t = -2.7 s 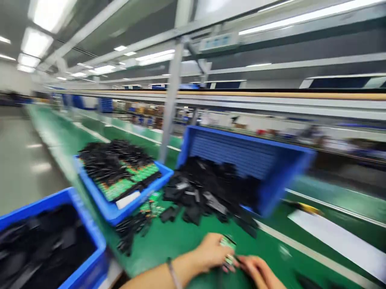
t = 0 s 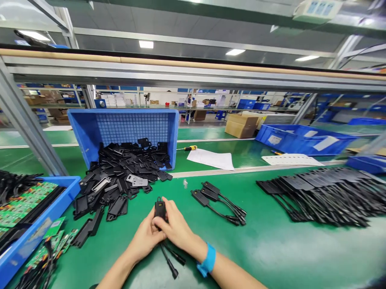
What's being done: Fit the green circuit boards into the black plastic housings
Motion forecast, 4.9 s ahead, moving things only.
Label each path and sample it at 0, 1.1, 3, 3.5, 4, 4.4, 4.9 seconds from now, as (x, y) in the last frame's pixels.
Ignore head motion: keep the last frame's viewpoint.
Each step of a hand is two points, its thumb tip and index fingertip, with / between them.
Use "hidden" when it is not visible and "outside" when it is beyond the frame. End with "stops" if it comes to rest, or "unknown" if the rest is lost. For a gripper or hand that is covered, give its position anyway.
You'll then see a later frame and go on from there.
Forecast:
green circuit board with cables in black housing base: (160, 215) (199, 200) (255, 181) hidden hidden hidden hidden
black plastic housing cover: (160, 210) (197, 198) (253, 179) hidden hidden hidden hidden
bunch of assembled black units with cables: (213, 199) (224, 198) (278, 190) hidden hidden hidden hidden
green circuit board with black cables: hidden hidden hidden hidden hidden (54, 253) (152, 209)
right hand: (158, 213)/(160, 203) (195, 209)/(207, 189) (250, 181)/(249, 179) unknown

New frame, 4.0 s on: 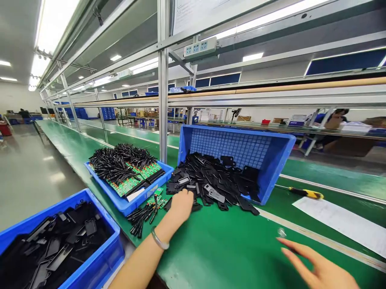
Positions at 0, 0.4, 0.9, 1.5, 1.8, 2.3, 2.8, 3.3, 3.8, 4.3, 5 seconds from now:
green circuit board with black cables: hidden (160, 202) (233, 221) (233, 224) (231, 224) (227, 225) (223, 224) (221, 225) (220, 225) (222, 223) (228, 236)
black plastic housing base: hidden hidden hidden (217, 219) (225, 225) (226, 223) (222, 222) (221, 223) (220, 223) (222, 224) (227, 237)
left hand: (188, 201)/(190, 198) (156, 199)/(158, 195) (178, 197)/(176, 197) (224, 211)/(220, 218) (229, 224)/(227, 216) (233, 227)/(229, 219) (227, 219)/(224, 217) (227, 218)/(222, 216) (227, 220)/(221, 217) (233, 224)/(227, 221) (243, 249)/(235, 246)

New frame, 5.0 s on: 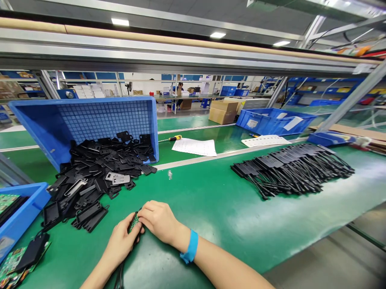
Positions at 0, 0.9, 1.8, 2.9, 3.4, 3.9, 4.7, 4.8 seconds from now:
green circuit board with black cables: (134, 222) (127, 215) (127, 211) hidden hidden hidden hidden hidden
black plastic housing base: (134, 223) (127, 217) (127, 212) (136, 218) hidden hidden hidden hidden
black plastic housing cover: hidden hidden (143, 167) (139, 215) (166, 200) (189, 187) stops
green circuit board with black cables: hidden hidden hidden hidden hidden outside (112, 207) (115, 206)
black plastic housing base: (33, 251) (33, 251) (33, 251) (33, 251) (33, 251) (33, 251) (104, 214) (114, 214)
left hand: (146, 223)/(143, 222) (136, 213)/(136, 209) (136, 216)/(134, 205) (146, 228)/(144, 209) (117, 223)/(117, 203) outside (107, 222)/(104, 202) (117, 221)/(117, 202)
right hand: (139, 219)/(139, 219) (161, 184)/(160, 186) (143, 171)/(140, 167) (138, 207)/(138, 208) (171, 196)/(166, 186) (131, 247)/(129, 243) (133, 221)/(132, 219) (136, 218)/(135, 216)

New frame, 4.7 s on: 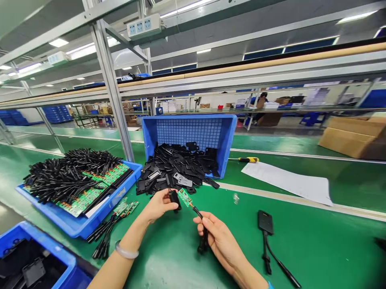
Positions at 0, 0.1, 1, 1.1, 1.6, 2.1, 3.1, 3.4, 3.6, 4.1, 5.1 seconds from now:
green circuit board with black cables: (185, 197) (187, 197) (183, 203) (182, 204) (185, 208) (187, 212) (186, 209) (191, 215) (192, 220) stops
black plastic housing base: (174, 200) (183, 204) (182, 205) (181, 206) (184, 210) (186, 212) (185, 210) (190, 217) (190, 221) stops
left hand: (179, 206)/(176, 191) (188, 209)/(187, 195) (186, 202)/(185, 194) (185, 200)/(185, 197) (187, 201)/(187, 199) (190, 205)/(187, 203) (190, 205)/(187, 203) (199, 216)/(197, 219) (201, 223)/(199, 228) (202, 225)/(200, 230) (200, 216)/(197, 217)
right hand: (202, 217)/(198, 215) (205, 215)/(200, 214) (198, 219)/(196, 220) (196, 219)/(195, 221) (194, 220)/(195, 227) (193, 223)/(197, 234) (191, 215)/(196, 229) (198, 217)/(193, 219) (196, 219)/(194, 220) (196, 220)/(197, 222) (222, 202)/(219, 202)

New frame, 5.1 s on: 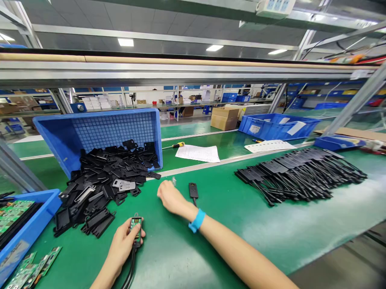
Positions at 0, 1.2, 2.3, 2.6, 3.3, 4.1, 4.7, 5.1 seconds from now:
green circuit board with black cables: (136, 230) (138, 228) (118, 220) (116, 222) (109, 223) stops
black plastic housing base: (136, 231) (138, 231) (119, 222) (116, 222) (109, 222) stops
white printed paper form: (198, 153) (200, 156) (182, 189) (155, 234) (150, 235) stops
left hand: (143, 222)/(143, 222) (144, 220)/(145, 222) (128, 212)/(126, 209) (132, 218)/(127, 211) (123, 218)/(124, 210) (124, 218)/(120, 211) stops
right hand: (163, 194)/(160, 196) (213, 172)/(215, 170) (170, 205)/(163, 208) outside (169, 197)/(165, 200) stops

